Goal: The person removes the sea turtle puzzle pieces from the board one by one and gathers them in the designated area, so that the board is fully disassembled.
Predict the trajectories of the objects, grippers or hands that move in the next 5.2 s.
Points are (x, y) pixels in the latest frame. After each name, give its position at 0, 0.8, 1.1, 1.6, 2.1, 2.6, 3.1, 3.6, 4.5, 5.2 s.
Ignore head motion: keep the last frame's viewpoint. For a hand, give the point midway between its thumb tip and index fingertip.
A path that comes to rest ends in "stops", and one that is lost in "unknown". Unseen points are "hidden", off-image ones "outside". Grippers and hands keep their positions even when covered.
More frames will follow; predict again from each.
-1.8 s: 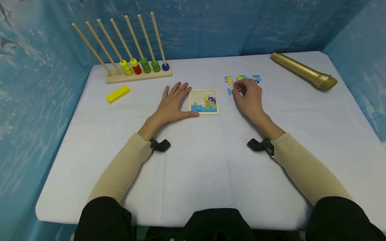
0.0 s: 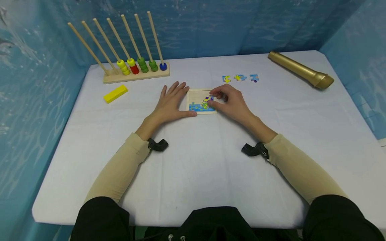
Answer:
green, yellow and purple center puzzle piece: (207, 102) (214, 100) (215, 99) (223, 95) (244, 87) stops
right hand: (216, 100) (219, 98) (219, 98) (228, 92) (250, 84) (244, 85) (221, 97) (218, 101) (218, 102) (218, 98)

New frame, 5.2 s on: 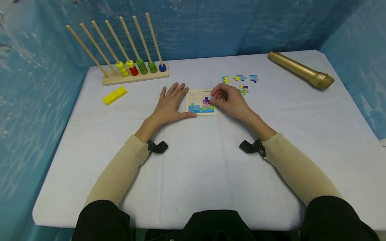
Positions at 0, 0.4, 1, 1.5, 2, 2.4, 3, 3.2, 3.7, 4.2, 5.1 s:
purple and pink puzzle piece: (209, 101) (213, 97) (235, 89) (257, 86) stops
blue, pink and green corner puzzle piece: (210, 108) (215, 107) (215, 106) (215, 106) (215, 106) (215, 106) (215, 106) (215, 106) (215, 106) (214, 106) (246, 103)
right hand: (217, 99) (222, 94) (244, 83) (267, 79) (268, 79) (267, 80) (253, 82) (237, 88) (220, 100) (218, 103) (252, 95)

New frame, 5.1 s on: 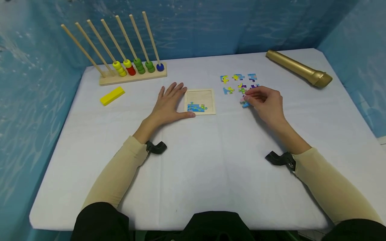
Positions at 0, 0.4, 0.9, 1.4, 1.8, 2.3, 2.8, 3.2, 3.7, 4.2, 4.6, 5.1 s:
blue, pink and green corner puzzle piece: (245, 102) (257, 101) stops
blue edge puzzle piece with green patch: (200, 108) (200, 108) (200, 108) (200, 108) (200, 108) (200, 108) (200, 107) (200, 107) (199, 107) (199, 107) (215, 105) (241, 101)
right hand: (251, 94) (265, 93) (267, 91) (245, 95) (222, 100) (207, 108) (207, 108) (206, 106) (206, 106) (206, 103) (222, 100) (250, 95)

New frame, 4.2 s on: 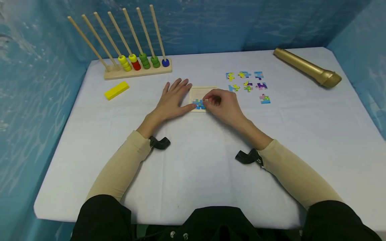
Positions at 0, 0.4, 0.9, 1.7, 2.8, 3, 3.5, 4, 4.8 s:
blue edge puzzle piece with green patch: (204, 104) (220, 103) (247, 100) (251, 100) stops
blue corner puzzle piece: (196, 104) (196, 105) (196, 105) hidden (197, 105) (197, 105) (196, 105) (196, 105) (209, 102)
right hand: (211, 101) (228, 98) (256, 94) (254, 99) (214, 101) (209, 101) (205, 106) (204, 106) (215, 101)

